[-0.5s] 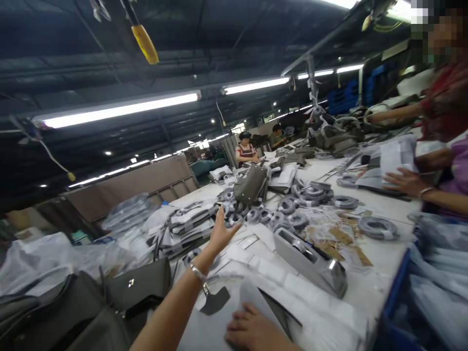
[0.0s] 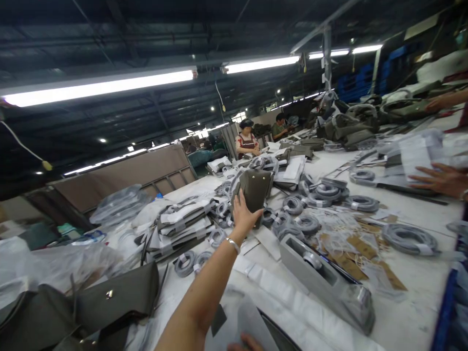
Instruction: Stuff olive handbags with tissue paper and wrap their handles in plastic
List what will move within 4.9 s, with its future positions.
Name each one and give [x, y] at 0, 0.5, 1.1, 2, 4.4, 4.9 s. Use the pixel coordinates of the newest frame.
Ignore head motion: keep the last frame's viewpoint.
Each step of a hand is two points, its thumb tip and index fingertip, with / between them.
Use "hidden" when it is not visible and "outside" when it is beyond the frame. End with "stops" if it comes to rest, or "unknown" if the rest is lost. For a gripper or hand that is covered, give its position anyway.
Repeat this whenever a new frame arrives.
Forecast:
olive handbag: [254, 192] [257, 204] [266, 214] [85, 277] [110, 337] [110, 337]
left hand: [261, 211]/[239, 192] [254, 206]/[257, 202] [270, 238]/[256, 207] [80, 297]/[103, 272] unknown

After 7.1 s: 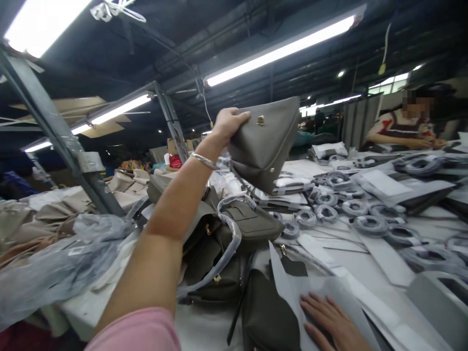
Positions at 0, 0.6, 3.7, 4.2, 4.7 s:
olive handbag: [265, 141] [202, 214] [208, 229] stops
olive handbag: hidden hidden [339, 220] [257, 141] [237, 154]
left hand: [251, 115]/[249, 118] [207, 203]/[205, 200] [338, 219]/[319, 205] [233, 145]/[228, 139] unknown

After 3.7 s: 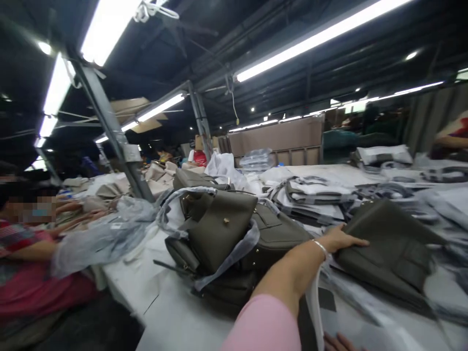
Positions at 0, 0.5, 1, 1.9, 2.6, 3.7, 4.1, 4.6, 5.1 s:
olive handbag: [388, 249] [282, 140] [260, 156] [226, 180] stops
left hand: [388, 250]/[359, 225] [255, 144]/[250, 137] unknown

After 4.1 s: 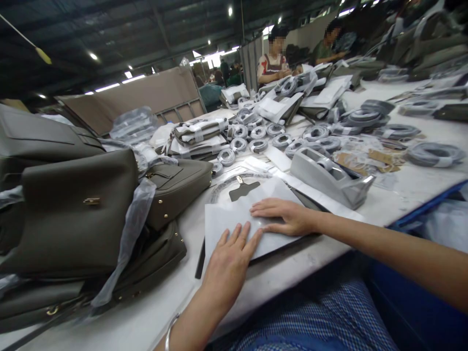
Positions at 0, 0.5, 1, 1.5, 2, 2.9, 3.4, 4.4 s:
white tissue paper sheet: [250, 224] [246, 224] [246, 224] [246, 224] [246, 224] [242, 238] [229, 228] [228, 229]
left hand: [243, 248]/[260, 230] [244, 259]/[259, 235] [248, 258]/[254, 231] [229, 258]/[249, 237] [230, 279]/[252, 254] [266, 273]/[268, 243] [268, 273]/[262, 239] [270, 275]/[262, 241]
right hand: [265, 230]/[250, 218] [287, 257]/[257, 227] [280, 251]/[255, 225] [281, 251]/[257, 221] [298, 260]/[266, 247] [289, 265]/[265, 235] [256, 230]/[258, 232] [258, 234]/[258, 234]

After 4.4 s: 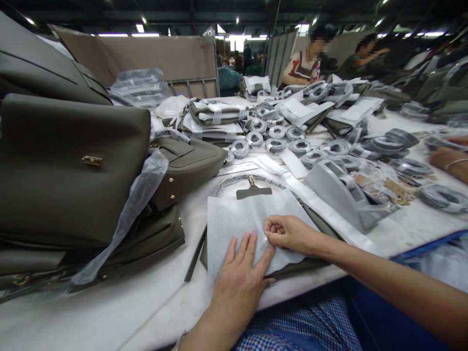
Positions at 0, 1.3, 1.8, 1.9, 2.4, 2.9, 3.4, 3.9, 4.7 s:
olive handbag with clasp tab: [262, 232] [262, 232] [262, 232] [262, 232] [262, 232] [262, 232] [264, 231] [265, 231] [272, 236]
white tissue paper sheet: [259, 232] [262, 229] [264, 227] [266, 228] [262, 207] [262, 204] [263, 213] [263, 219] [277, 240]
left hand: [273, 282]/[273, 247] [280, 291]/[273, 246] [260, 275]/[269, 247] [249, 262]/[262, 238] [238, 238]/[246, 223] [256, 222]/[243, 211] [250, 217]/[240, 221] [249, 215]/[248, 210] [276, 264]/[271, 226]
right hand: [268, 238]/[268, 238] [274, 244]/[259, 233] [278, 247]/[262, 228] [278, 248]/[262, 228] [278, 235]/[268, 211] [280, 216]/[274, 210] [277, 209]/[283, 217] [272, 211]/[277, 214] [269, 201]/[268, 199]

